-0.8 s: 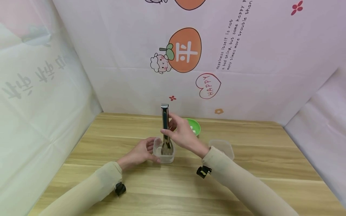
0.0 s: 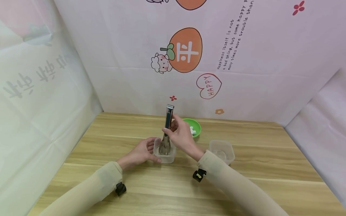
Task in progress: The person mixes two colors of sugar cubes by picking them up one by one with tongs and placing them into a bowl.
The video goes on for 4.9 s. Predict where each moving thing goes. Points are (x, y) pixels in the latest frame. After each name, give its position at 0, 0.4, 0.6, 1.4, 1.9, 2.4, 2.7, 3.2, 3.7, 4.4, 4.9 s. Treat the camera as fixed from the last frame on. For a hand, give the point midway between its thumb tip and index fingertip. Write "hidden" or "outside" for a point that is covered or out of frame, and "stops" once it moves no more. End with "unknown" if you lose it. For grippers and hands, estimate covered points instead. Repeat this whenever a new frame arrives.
metal tongs with dark grips: (168, 130) (170, 130) (170, 131) (177, 118) (193, 106) (197, 106) (198, 106) (199, 110) (201, 119) (206, 132) (214, 137)
left hand: (164, 148) (164, 149) (164, 149) (163, 149) (164, 150) (163, 150) (163, 150) (162, 149) (162, 148) (155, 141) (154, 149)
right hand: (168, 125) (170, 125) (170, 126) (178, 113) (194, 101) (198, 102) (199, 101) (199, 105) (201, 115) (206, 132) (212, 137)

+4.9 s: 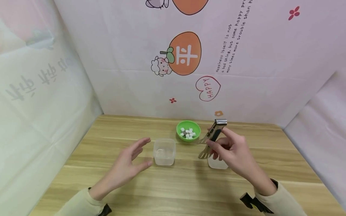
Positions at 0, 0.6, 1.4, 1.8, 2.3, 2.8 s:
metal tongs with dark grips: (212, 138) (213, 146) (225, 145) (241, 148) (256, 154) (259, 160)
left hand: (154, 150) (156, 151) (156, 151) (157, 152) (154, 158) (155, 160)
right hand: (210, 138) (224, 140) (232, 155) (248, 156) (265, 163) (269, 167)

